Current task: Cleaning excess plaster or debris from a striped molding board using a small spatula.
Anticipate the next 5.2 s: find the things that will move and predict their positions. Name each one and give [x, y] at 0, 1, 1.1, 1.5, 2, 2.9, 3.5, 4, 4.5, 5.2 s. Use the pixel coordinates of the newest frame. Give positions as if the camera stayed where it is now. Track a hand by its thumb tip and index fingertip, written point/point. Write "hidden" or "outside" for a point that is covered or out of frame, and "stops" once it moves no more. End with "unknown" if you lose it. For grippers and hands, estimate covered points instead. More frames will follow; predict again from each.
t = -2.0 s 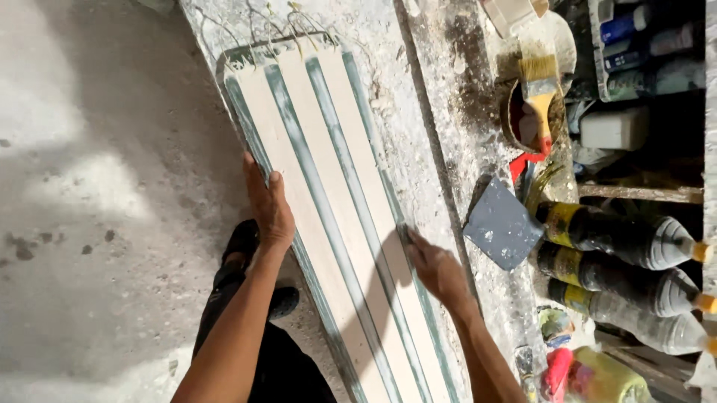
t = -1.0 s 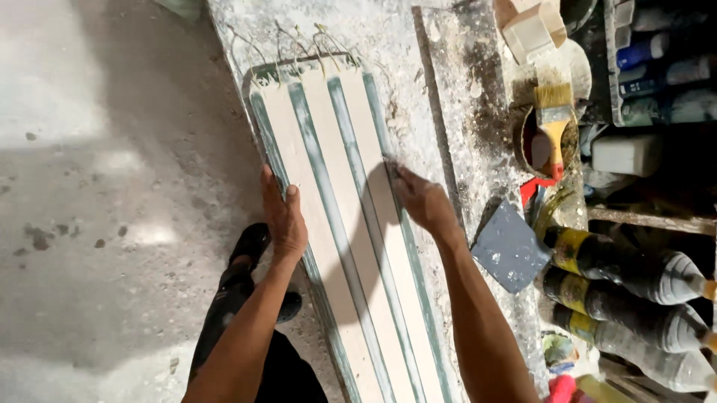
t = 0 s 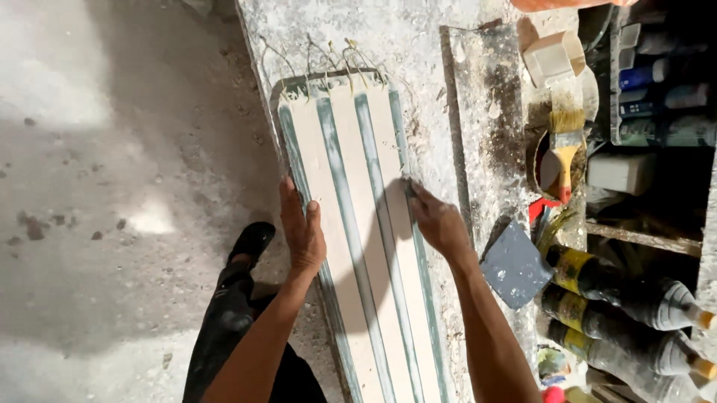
small metal spatula: [408, 187] [412, 171] [414, 194] [410, 145] [417, 153] [408, 133] [405, 120] [409, 139] [426, 219] [422, 155]
left hand: [314, 204]/[287, 181] [324, 206]/[297, 182] [319, 206]/[294, 183] [319, 208]/[295, 185] [324, 210]/[300, 188] [322, 213]/[297, 193] [322, 213]/[295, 193] [327, 213]/[299, 193] [329, 216]/[301, 193] [327, 210]/[299, 187]
right hand: [416, 200]/[416, 187] [418, 185]/[419, 171] [422, 202]/[421, 189] [418, 156]/[413, 143] [422, 165]/[421, 152] [413, 142]/[412, 135] [413, 132]/[412, 124] [416, 149]/[414, 140] [434, 222]/[427, 206] [432, 168]/[418, 162]

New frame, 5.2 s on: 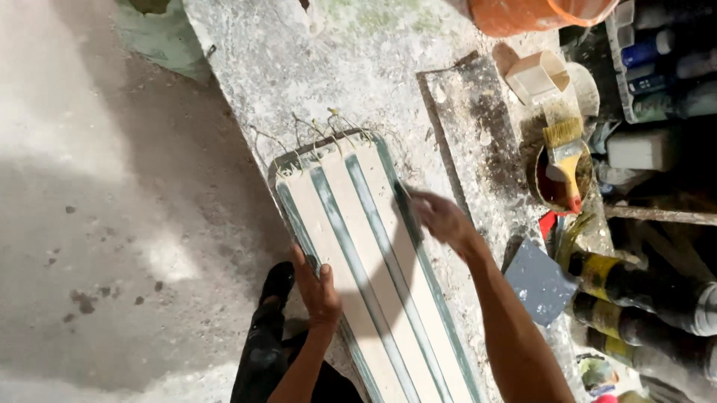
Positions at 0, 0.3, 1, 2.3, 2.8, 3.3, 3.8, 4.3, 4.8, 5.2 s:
small metal spatula: [403, 190] [391, 136] [437, 247] [440, 174] [337, 94] [309, 97] [279, 48] [294, 91] [239, 182] [386, 205]
left hand: [325, 266]/[295, 246] [322, 268]/[294, 249] [322, 255]/[293, 245] [326, 264]/[297, 248] [207, 255]/[199, 242] [186, 128]/[182, 118] [170, 134]/[167, 128] [159, 169]/[165, 181] [216, 200]/[222, 208] [350, 193]/[365, 181]
right hand: [415, 203]/[402, 195] [395, 163]/[396, 156] [443, 269]/[441, 250] [441, 188]/[438, 177] [353, 120]/[353, 113] [321, 106]/[317, 115] [290, 77]/[285, 47] [293, 94]/[301, 105] [225, 218]/[248, 195] [264, 376]/[289, 369]

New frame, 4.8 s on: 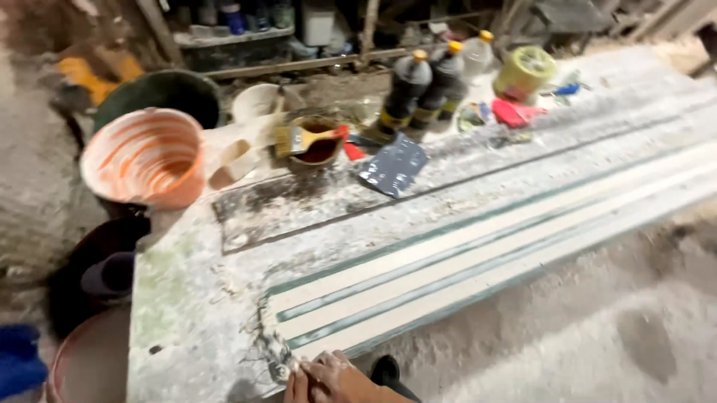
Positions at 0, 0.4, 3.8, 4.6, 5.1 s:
small metal spatula: [290, 363] [337, 259] [411, 238] [424, 249] [445, 242]
left hand: [298, 383]/[305, 379] [321, 285]/[316, 269] [398, 255]/[404, 239] [407, 256]/[414, 245] [423, 247]/[435, 236]
right hand: [314, 383]/[303, 362] [429, 381]/[431, 361] [498, 351]/[492, 347] [514, 364]/[508, 362] [511, 384]/[508, 382]

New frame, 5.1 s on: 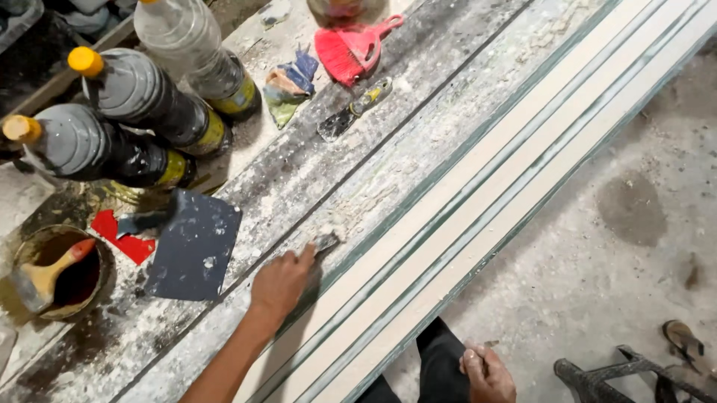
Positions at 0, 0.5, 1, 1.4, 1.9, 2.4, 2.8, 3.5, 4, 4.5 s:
small metal spatula: [324, 244] [370, 210] [336, 216] [364, 208] [443, 119] [479, 95] [489, 98] [532, 52] [538, 50] [568, 15]
left hand: [296, 270]/[307, 245] [342, 236]/[351, 214] [318, 238]/[322, 218] [346, 227]/[350, 205] [425, 132]/[423, 125] [462, 102]/[461, 91] [478, 109]/[478, 92] [524, 69]/[520, 53] [535, 68]/[533, 49] [566, 26]/[560, 12]
right hand: [467, 355]/[467, 347] [479, 355]/[477, 347] [481, 357]/[480, 347] [493, 343]/[490, 336] [512, 321]/[508, 315] [537, 313]/[535, 309] [564, 273]/[560, 270] [681, 193]/[674, 189] outside outside

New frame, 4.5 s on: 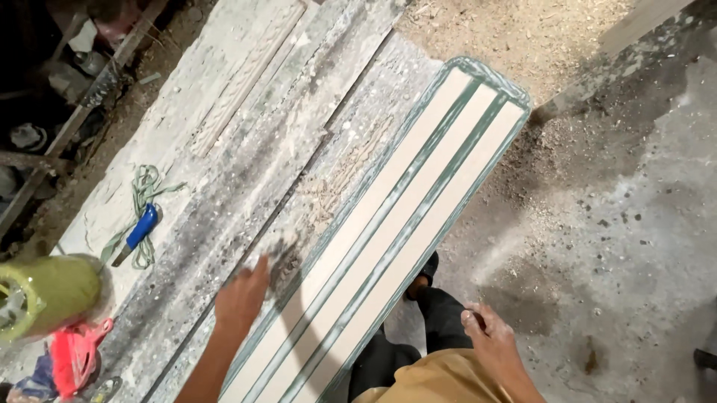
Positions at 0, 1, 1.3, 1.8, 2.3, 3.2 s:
small metal spatula: [274, 254] [335, 175] [303, 248] [329, 206] [356, 160] [388, 139]
left hand: [266, 277]/[263, 257] [323, 191]/[319, 180] [297, 272]/[292, 255] [319, 226]/[312, 211] [346, 176]/[339, 169] [378, 152]/[372, 139]
right hand: [466, 315]/[467, 306] [466, 308]/[467, 298] [477, 304]/[478, 297] [475, 296]/[472, 289] [477, 298]/[477, 291] [483, 307]/[484, 301]

